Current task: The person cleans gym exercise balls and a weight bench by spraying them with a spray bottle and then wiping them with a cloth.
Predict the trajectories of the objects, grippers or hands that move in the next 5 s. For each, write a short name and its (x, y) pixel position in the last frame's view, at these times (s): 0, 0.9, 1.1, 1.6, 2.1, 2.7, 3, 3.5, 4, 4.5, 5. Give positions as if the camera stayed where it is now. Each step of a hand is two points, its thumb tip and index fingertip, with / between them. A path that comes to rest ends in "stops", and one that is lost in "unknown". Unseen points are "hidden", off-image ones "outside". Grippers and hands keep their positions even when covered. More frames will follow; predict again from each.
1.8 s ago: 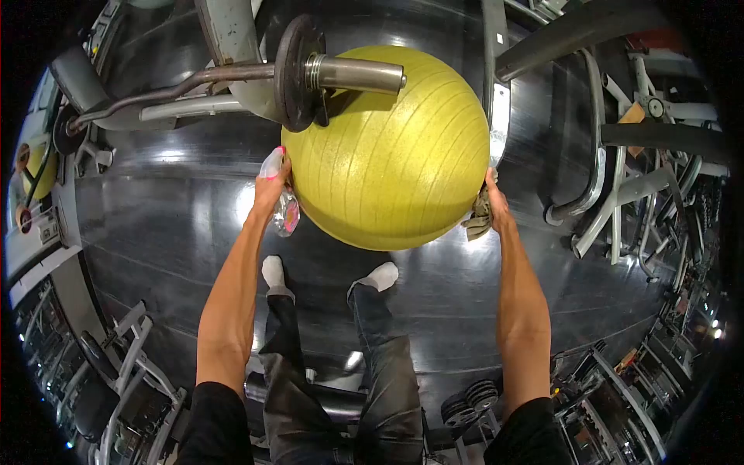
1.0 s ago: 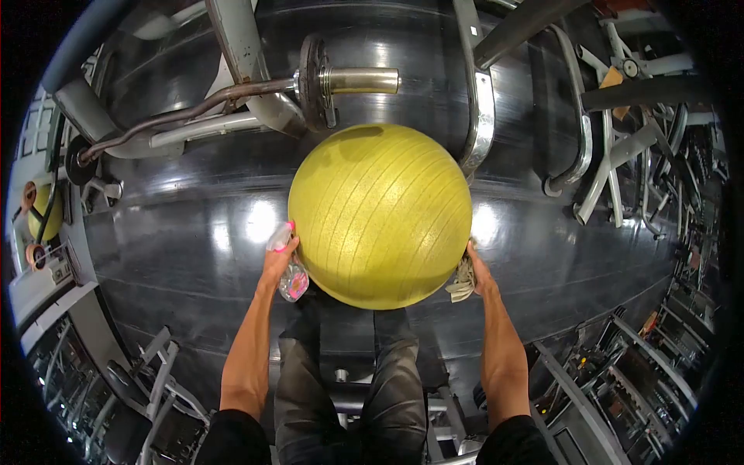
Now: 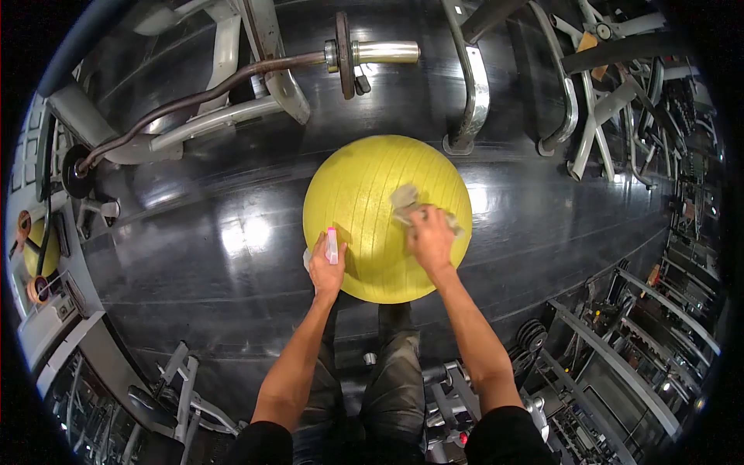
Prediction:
yellow exercise ball: (387, 219) (394, 228) (397, 227) (393, 229) (392, 225) (393, 221) (398, 220) (404, 219) (409, 222) (419, 227) (417, 230)
clear spray bottle with pink nozzle: (325, 253) (351, 277) (361, 277) (357, 282) (345, 266) (334, 246) (336, 244) (340, 238) (360, 252) (383, 277) (392, 285)
khaki cleaning cloth: (414, 208) (429, 185) (393, 218) (410, 189) (443, 189) (462, 205) (404, 274) (457, 222) (480, 228) (402, 240) (434, 201)
left hand: (342, 246)/(325, 232) (367, 266)/(349, 254) (375, 266)/(359, 253) (370, 273)/(352, 260) (360, 253)/(343, 242) (348, 238)/(326, 228) (348, 237)/(328, 228) (353, 234)/(337, 222) (374, 245)/(358, 235) (396, 266)/(381, 253) (406, 277)/(392, 265)
right hand: (420, 224)/(416, 213) (426, 211)/(422, 201) (390, 237)/(382, 232) (405, 209)/(402, 204) (440, 199)/(432, 184) (459, 210)/(453, 194) (405, 295)/(392, 284) (446, 234)/(445, 226) (478, 241)/(478, 234) (405, 256)/(396, 250) (424, 217)/(419, 210)

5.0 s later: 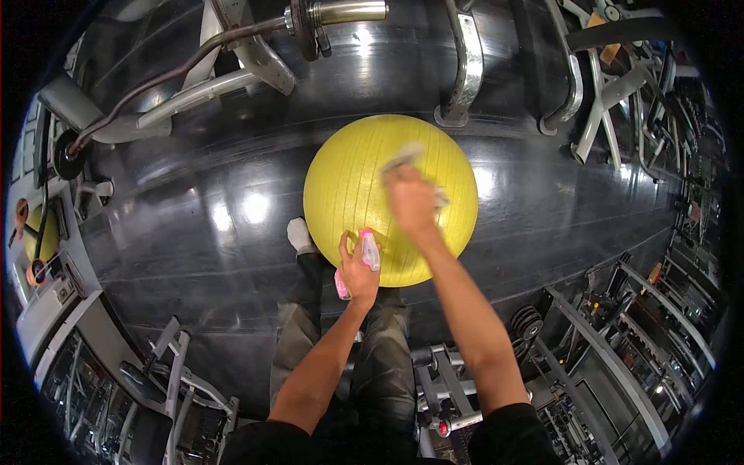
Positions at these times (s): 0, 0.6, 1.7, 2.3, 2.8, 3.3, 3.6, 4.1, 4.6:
yellow exercise ball: (391, 200) (379, 208) (385, 198) (389, 187) (383, 189) (382, 193) (381, 190) (378, 192) (394, 192)
clear spray bottle with pink nozzle: (363, 258) (335, 275) (334, 244) (337, 204) (323, 207) (310, 218) (307, 211) (306, 222) (341, 232)
khaki cleaning cloth: (409, 169) (416, 164) (404, 163) (380, 220) (454, 174) (409, 221) (434, 205) (452, 191) (376, 231)
left hand: (378, 250)/(363, 237) (346, 267)/(334, 256) (350, 237)/(335, 223) (352, 200)/(338, 188) (338, 202)/(324, 190) (324, 212)/(311, 200) (318, 204)/(306, 193) (320, 215)/(307, 203) (356, 223)/(342, 211)
right hand: (398, 186)/(392, 178) (406, 163)/(407, 152) (412, 188)/(412, 167) (393, 246)/(390, 220) (448, 190)/(458, 171) (433, 237)/(422, 218) (423, 233)/(428, 204) (465, 203)/(475, 184) (383, 251)/(378, 231)

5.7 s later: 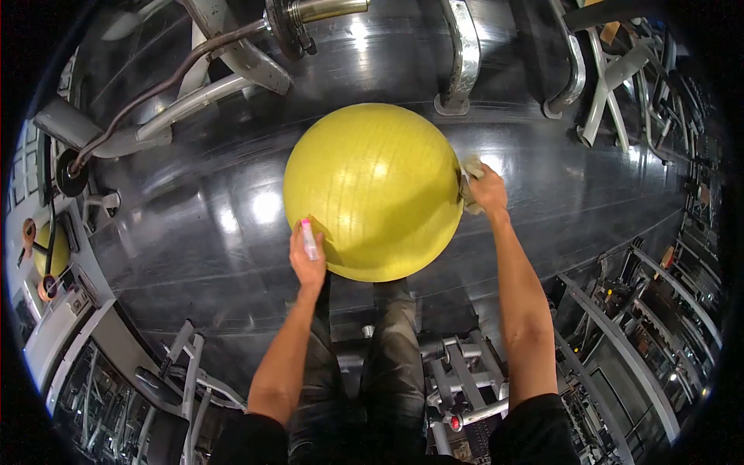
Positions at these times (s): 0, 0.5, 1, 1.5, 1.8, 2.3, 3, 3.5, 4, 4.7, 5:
yellow exercise ball: (373, 192) (369, 189) (367, 191) (365, 191) (357, 210) (270, 307) (113, 403) (87, 388) (68, 367) (68, 376) (64, 371)
clear spray bottle with pink nozzle: (309, 245) (283, 242) (249, 206) (259, 197) (242, 229) (187, 370) (156, 451) (142, 447) (125, 436) (112, 426) (103, 415)
khaki cleaning cloth: (472, 186) (469, 209) (472, 205) hidden hidden hidden hidden hidden hidden hidden hidden
left hand: (319, 234)/(303, 221) (291, 226)/(287, 217) (257, 182)/(255, 183) (271, 174)/(270, 171) (247, 204)/(243, 197) (170, 351)/(170, 335) (136, 444)/(136, 436) (126, 441)/(127, 434) (114, 431)/(117, 425) (103, 423)/(105, 418) (95, 411)/(98, 408)
right hand: (471, 178)/(476, 165) (463, 194)/(473, 192) (466, 195)/(477, 194) (453, 193)/(451, 196) (457, 202)/(453, 204) (446, 212)/(431, 207) (62, 318)/(77, 285) (37, 302)/(46, 289) (26, 279)/(32, 271) (30, 316)/(35, 313) (31, 319)/(31, 314)

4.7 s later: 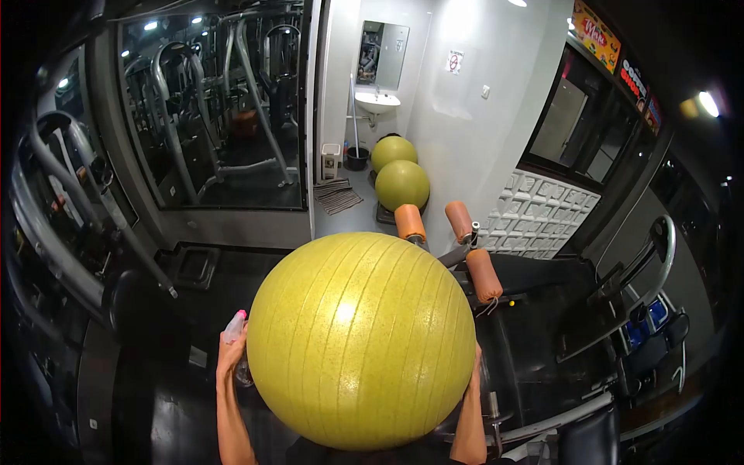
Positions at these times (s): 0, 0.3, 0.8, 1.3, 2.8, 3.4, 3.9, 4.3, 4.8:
yellow exercise ball: (362, 341) (357, 304) (362, 239) (387, 199) (407, 158) (405, 152) (402, 149) (399, 142) (399, 144)
clear spray bottle with pink nozzle: (237, 342) (246, 284) (275, 207) (314, 162) (368, 118) (388, 108) stops
khaki cleaning cloth: hidden (464, 299) (451, 233) (459, 194) (450, 154) (429, 147) (423, 141) (416, 132) (414, 139)
left hand: (248, 324)/(250, 321) (259, 270)/(256, 267) (287, 196)/(284, 194) (327, 155)/(327, 154) (373, 118)/(375, 119) (394, 110)/(396, 113) stops
right hand: (468, 336)/(459, 335) (454, 299)/(455, 293) (443, 230)/(442, 227) (451, 192)/(449, 188) (448, 151)/(450, 155) (428, 145)/(431, 149) (421, 139)/(424, 144) (415, 130)/(418, 135) (413, 138)/(416, 141)

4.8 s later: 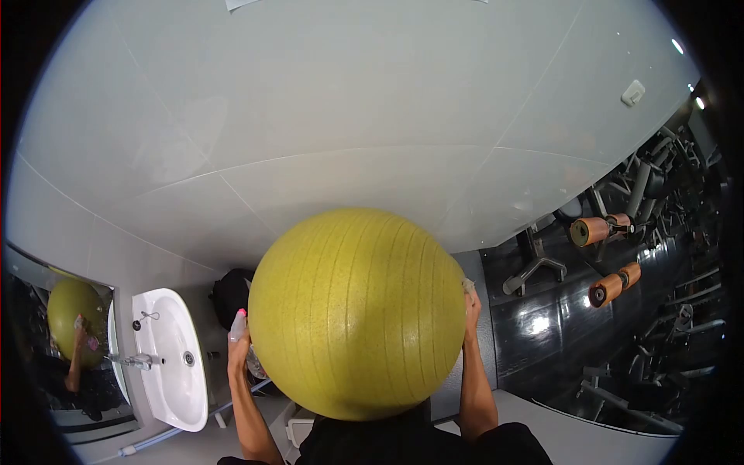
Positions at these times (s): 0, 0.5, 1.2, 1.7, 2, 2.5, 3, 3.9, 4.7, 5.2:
yellow exercise ball: (357, 314) (362, 305) (364, 298) (366, 302) (365, 298) (367, 289) (367, 289) (367, 289) hidden hidden
clear spray bottle with pink nozzle: (242, 334) (259, 325) (276, 305) (278, 305) (273, 303) (265, 351) (500, 380) (602, 364) (643, 293) (656, 293)
khaki cleaning cloth: (468, 288) (463, 283) (441, 260) (430, 263) (441, 256) (481, 274) (527, 360) (588, 367) (637, 337) (654, 331)
left hand: (249, 319)/(249, 312) (265, 309)/(268, 309) (289, 298)/(283, 290) (291, 298)/(287, 293) (284, 292)/(277, 287) (281, 341)/(279, 329) (519, 392)/(520, 377) (605, 371)/(606, 368) (644, 300)/(645, 297) (657, 297)/(657, 295)
right hand: (463, 289)/(459, 282) (458, 281)/(460, 278) (432, 268)/(444, 256) (420, 272)/(432, 263) (433, 257)/(444, 252) (481, 274)/(486, 267) (547, 357)/(543, 347) (598, 376)/(590, 360) (641, 344)/(638, 341) (660, 338)/(656, 329)

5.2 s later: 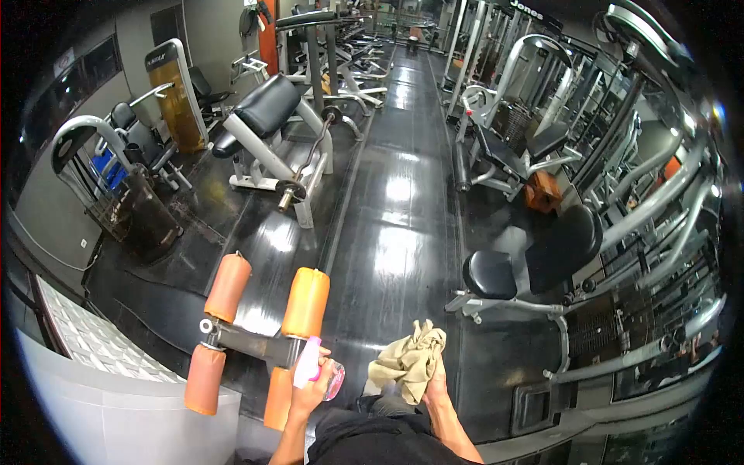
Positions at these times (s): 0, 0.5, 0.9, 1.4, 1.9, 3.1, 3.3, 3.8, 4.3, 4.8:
clear spray bottle with pink nozzle: (316, 369) (351, 251) (358, 170) (381, 119) (378, 95) (394, 63) (395, 59) (393, 50) (390, 46) (384, 48)
khaki cleaning cloth: (409, 362) (422, 235) (420, 179) (418, 135) (415, 100) (417, 67) (415, 63) (410, 57) (408, 51) (395, 48)
left hand: (329, 361)/(327, 355) (366, 250)/(362, 237) (371, 171)/(368, 162) (390, 121)/(389, 116) (385, 94)/(383, 92) (397, 63)/(396, 63) (400, 59)/(398, 59) (398, 50)/(396, 51) (393, 46)/(390, 46) (384, 47)/(381, 48)
right hand: (440, 345)/(417, 336) (426, 233)/(427, 223) (432, 175)/(427, 175) (428, 131)/(424, 132) (423, 97)/(421, 97) (421, 64)/(418, 66) (418, 61)/(416, 62) (413, 55)/(411, 56) (411, 49)/(408, 50) (397, 46)/(394, 47)

